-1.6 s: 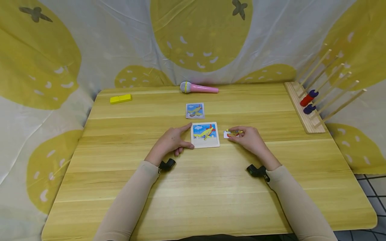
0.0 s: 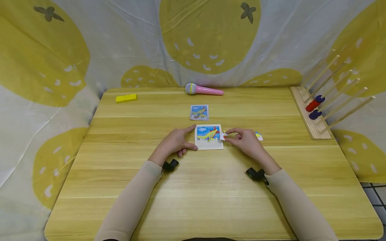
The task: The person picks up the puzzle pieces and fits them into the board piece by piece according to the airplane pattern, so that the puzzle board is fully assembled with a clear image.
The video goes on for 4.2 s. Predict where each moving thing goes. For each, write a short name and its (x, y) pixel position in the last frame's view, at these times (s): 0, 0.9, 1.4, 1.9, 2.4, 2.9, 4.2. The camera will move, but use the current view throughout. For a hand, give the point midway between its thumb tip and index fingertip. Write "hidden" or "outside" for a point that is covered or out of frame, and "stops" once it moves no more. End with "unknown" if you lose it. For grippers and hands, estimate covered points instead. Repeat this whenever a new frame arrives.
white puzzle piece with red propeller: (223, 136) (202, 143) stops
puzzle piece with red and yellow fuselage: (244, 136) (244, 136) (244, 136) (244, 136) (244, 137) (243, 138) (232, 138)
right hand: (221, 138) (199, 145) (196, 143) (198, 141) (228, 132) (241, 137) (230, 140)

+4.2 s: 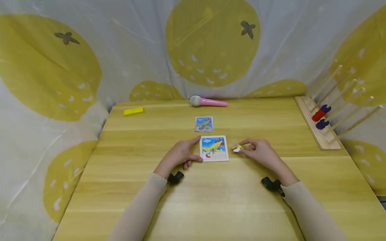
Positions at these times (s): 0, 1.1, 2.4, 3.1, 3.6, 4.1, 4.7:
puzzle piece with red and yellow fuselage: (237, 148) (215, 156) (213, 156) (214, 152) stops
right hand: (234, 150) (211, 158) (209, 158) (243, 139) (260, 145) (261, 147) (255, 149)

